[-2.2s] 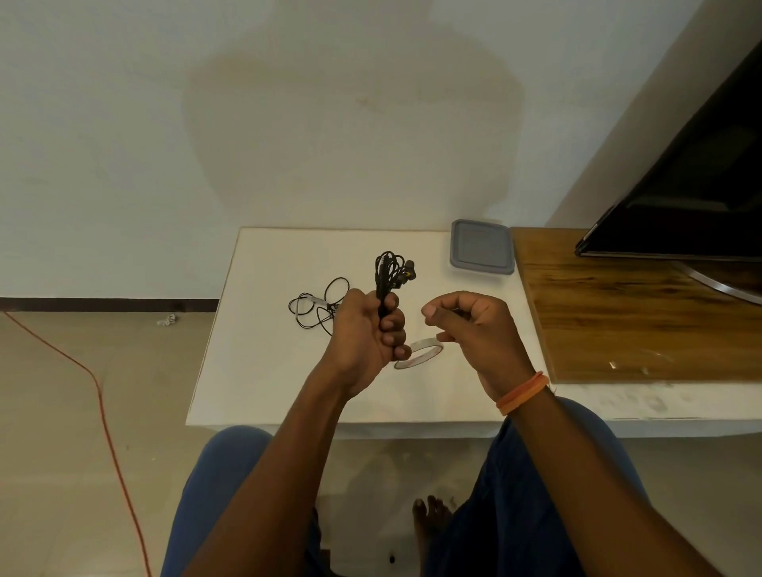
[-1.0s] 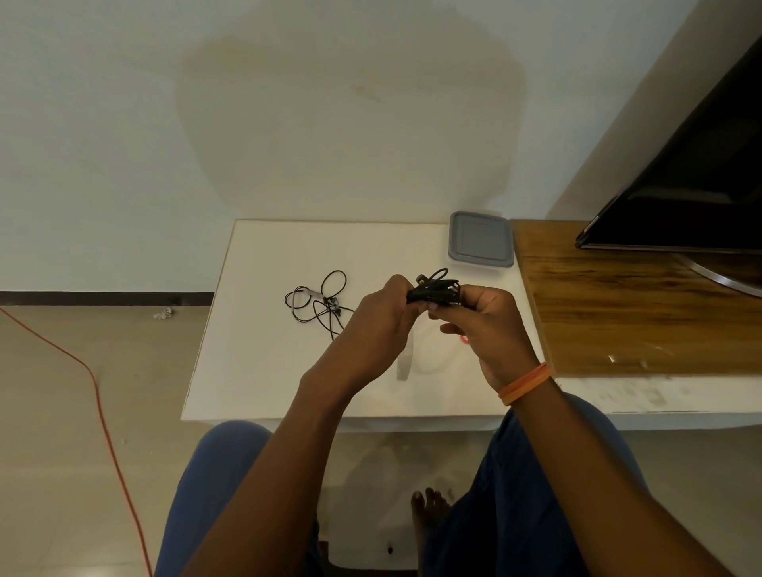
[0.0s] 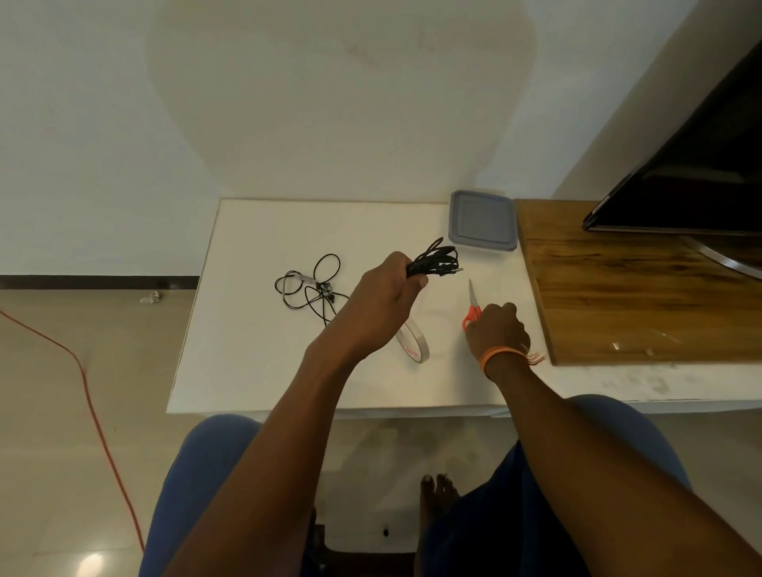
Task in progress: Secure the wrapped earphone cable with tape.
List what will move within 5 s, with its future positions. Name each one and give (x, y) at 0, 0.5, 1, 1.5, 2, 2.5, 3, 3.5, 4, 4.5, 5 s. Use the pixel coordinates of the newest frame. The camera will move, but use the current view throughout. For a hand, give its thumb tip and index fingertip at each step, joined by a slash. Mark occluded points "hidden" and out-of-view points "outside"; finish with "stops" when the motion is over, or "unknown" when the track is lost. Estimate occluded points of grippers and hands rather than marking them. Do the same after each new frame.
bundled black earphones: (429, 263) (408, 259) (403, 254) (411, 254) (425, 272) (431, 277) (431, 278) (423, 269) (407, 249) stops
roll of clear tape: (412, 340) (411, 336) (408, 334) (408, 333) (413, 340) (413, 339) (411, 344) (411, 340) (426, 328) (477, 302) (477, 302)
orange-handled scissors: (473, 308) (454, 324) (452, 293) (455, 345) (465, 331) (448, 330) (446, 330) (450, 325) (474, 315) (512, 303) (511, 301)
left hand: (421, 273)/(412, 284) (406, 270)/(396, 285) (405, 264)/(394, 278) (412, 265)/(402, 279) (421, 282)/(412, 292) (429, 286)/(420, 297) (429, 286)/(421, 298) (419, 278)/(411, 290) (407, 259)/(395, 275) (414, 261)/(408, 273) (409, 264)/(404, 274)
right hand: (474, 309)/(488, 316) (450, 330)/(449, 329) (448, 305)/(442, 309) (441, 361)/(481, 366) (463, 356)/(476, 335) (445, 353)/(460, 334) (443, 349)/(461, 334) (446, 342)/(463, 334) (469, 334)/(498, 334) (508, 322)/(535, 303) (503, 309)/(528, 294)

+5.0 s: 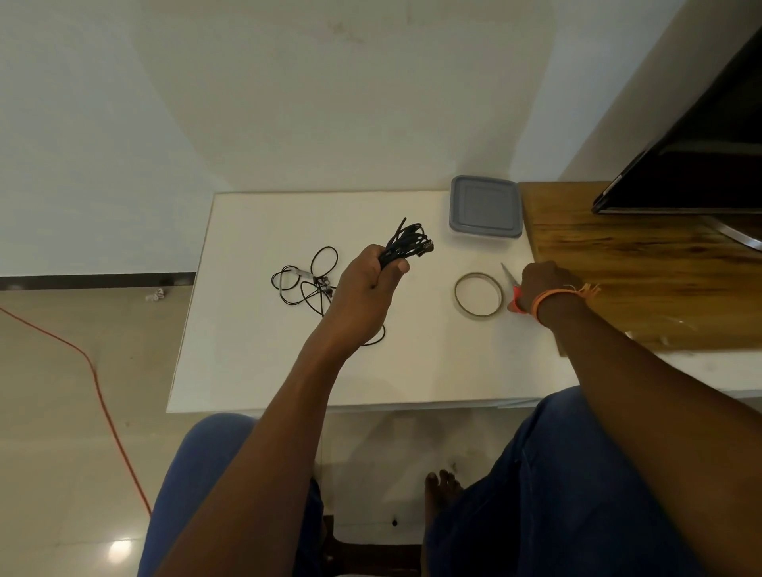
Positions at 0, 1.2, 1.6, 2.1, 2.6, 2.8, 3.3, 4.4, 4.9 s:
bundled black earphones: (402, 245) (380, 233) (370, 230) (366, 234) (373, 251) (371, 262) (377, 266) (386, 264) (361, 245)
orange-handled scissors: (516, 292) hidden (500, 304) stops
left hand: (404, 256)/(399, 268) (388, 254)/(396, 263) (380, 251)/(385, 264) (353, 245)/(374, 267) (359, 263)/(374, 281) (365, 286)/(365, 293) (369, 276)/(367, 295) (375, 277)/(372, 294) (350, 274)/(355, 282)
right hand: (508, 299)/(534, 283) (414, 265)/(398, 264) (397, 272)/(390, 268) (404, 277)/(396, 275) (385, 293)/(381, 295) (387, 295)/(385, 297) (382, 296)/(380, 298) (378, 283)/(374, 283) (398, 280)/(387, 279)

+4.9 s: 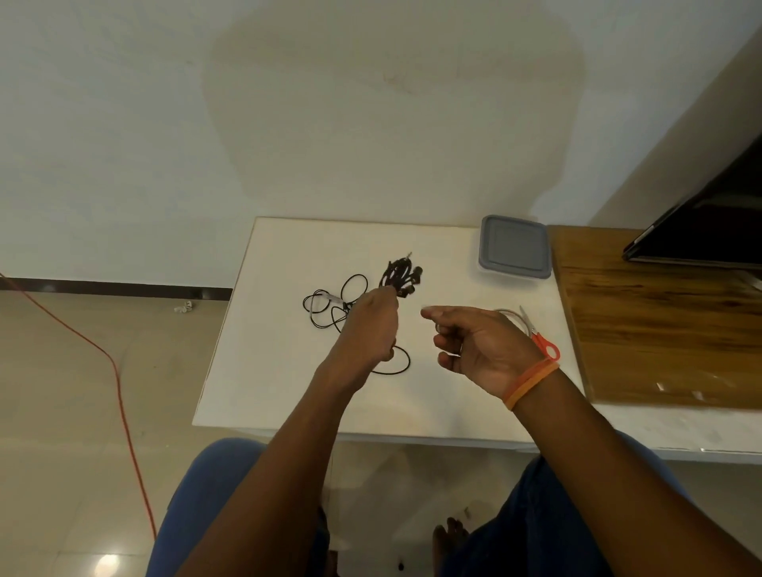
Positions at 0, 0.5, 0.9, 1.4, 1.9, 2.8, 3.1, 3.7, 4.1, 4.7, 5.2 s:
bundled black earphones: (399, 278) (419, 317) (420, 313) (416, 318) (429, 322) (439, 316) (439, 317) (421, 300) (420, 293) (412, 296) (393, 266)
left hand: (386, 305)/(391, 313) (403, 316)/(419, 339) (416, 303)/(416, 334) (422, 312)/(419, 329) (434, 316)/(432, 335) (424, 342)/(422, 314) (431, 309)/(439, 339) (415, 321)/(422, 337) (405, 311)/(414, 329) (392, 291)/(401, 331) (372, 270)/(379, 303)
right hand: (432, 314)/(422, 313) (421, 292)/(418, 281) (429, 292)/(425, 279) (429, 306)/(419, 297) (441, 283)/(432, 273) (444, 282)/(437, 274) (447, 273)/(443, 270) (431, 300)/(437, 291) (426, 311)/(427, 299) (423, 306)/(415, 294) (408, 312)/(417, 294)

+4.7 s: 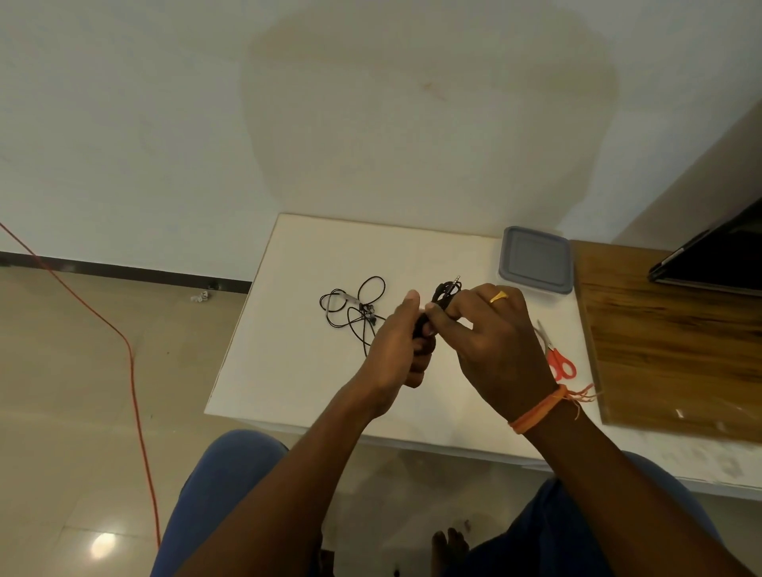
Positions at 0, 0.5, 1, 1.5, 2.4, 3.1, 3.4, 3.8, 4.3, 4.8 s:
bundled black earphones: (437, 302) (420, 271) (449, 275) (466, 280) (474, 336) (491, 349) (483, 360) (473, 354) (442, 320) (428, 301)
left hand: (417, 296)/(425, 337) (398, 273)/(404, 307) (424, 277)/(429, 312) (438, 276)/(444, 319) (454, 324)/(453, 362) (470, 343)/(455, 361) (468, 350)/(457, 350) (456, 340)/(440, 355) (425, 320)/(437, 343) (412, 299)/(432, 314)
right hand: (448, 313)/(440, 300) (435, 318)/(444, 300) (478, 303)/(434, 290) (456, 313)/(443, 302) (466, 324)/(451, 318) (489, 299)/(457, 346) (469, 331)/(455, 335) (456, 331)/(457, 331) (440, 326)/(439, 316) (454, 343)/(442, 308)

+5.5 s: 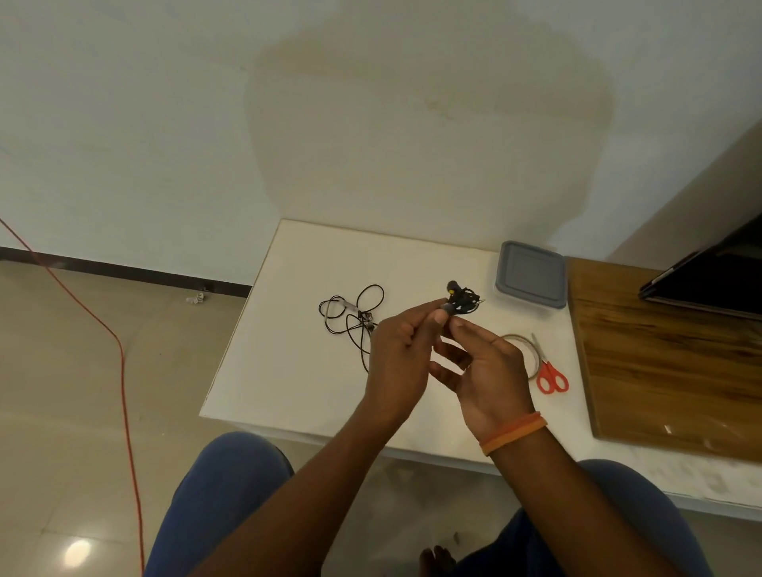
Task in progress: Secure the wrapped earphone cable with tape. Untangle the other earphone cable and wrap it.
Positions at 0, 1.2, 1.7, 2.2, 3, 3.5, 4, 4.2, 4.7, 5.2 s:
bundled black earphones: (456, 302) (448, 298) (413, 291) (388, 265) (399, 264) stops
loose black earphones with silver earbuds: (355, 316) (355, 316) (355, 316) (355, 316) (353, 324) (379, 333) (383, 303) (359, 311) (385, 328) (393, 310)
left hand: (434, 311)/(452, 298) (435, 307)/(455, 315) (342, 294)/(354, 311) (358, 302)/(364, 313) (337, 331)/(338, 323) (397, 347)/(402, 334) (351, 306)/(353, 310) (368, 291)/(368, 299) (390, 323)/(389, 330) (396, 293)/(399, 305)
right hand: (453, 322)/(444, 315) (441, 315)/(417, 305) (412, 291)/(409, 292) (392, 265)/(396, 258) (401, 345)/(402, 347) (422, 316)/(421, 319) (490, 296)/(489, 291) (470, 288)/(478, 298) (427, 308)/(426, 310) (402, 289)/(395, 282)

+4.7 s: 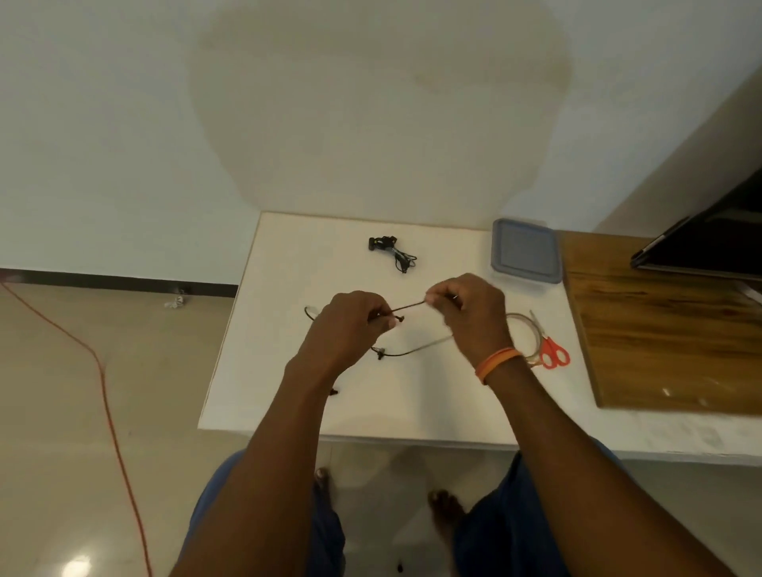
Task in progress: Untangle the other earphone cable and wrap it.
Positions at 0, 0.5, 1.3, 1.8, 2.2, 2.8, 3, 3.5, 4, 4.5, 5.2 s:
loose black earphones with silver earbuds: (399, 324) (406, 305) (408, 271) (407, 290) (400, 280) (404, 297) (396, 289) (395, 291) (403, 290) (420, 286) (402, 296)
left hand: (393, 315)/(393, 322) (397, 282)/(401, 295) (410, 301)/(410, 271) (390, 292)/(389, 307) (372, 235)/(387, 263) (374, 330)/(374, 326) (360, 280)/(360, 286) (367, 282)/(383, 281) (391, 281)/(392, 299) (391, 307)/(397, 331) (398, 307)/(404, 317)
right hand: (430, 296)/(429, 298) (404, 278)/(395, 271) (427, 284)/(397, 275) (447, 263)/(432, 266) (430, 271)/(414, 279) (447, 257)/(445, 247) (466, 264)/(459, 267) (457, 279)/(454, 285) (392, 284)/(380, 272) (480, 231)/(470, 234) (397, 304)/(373, 260)

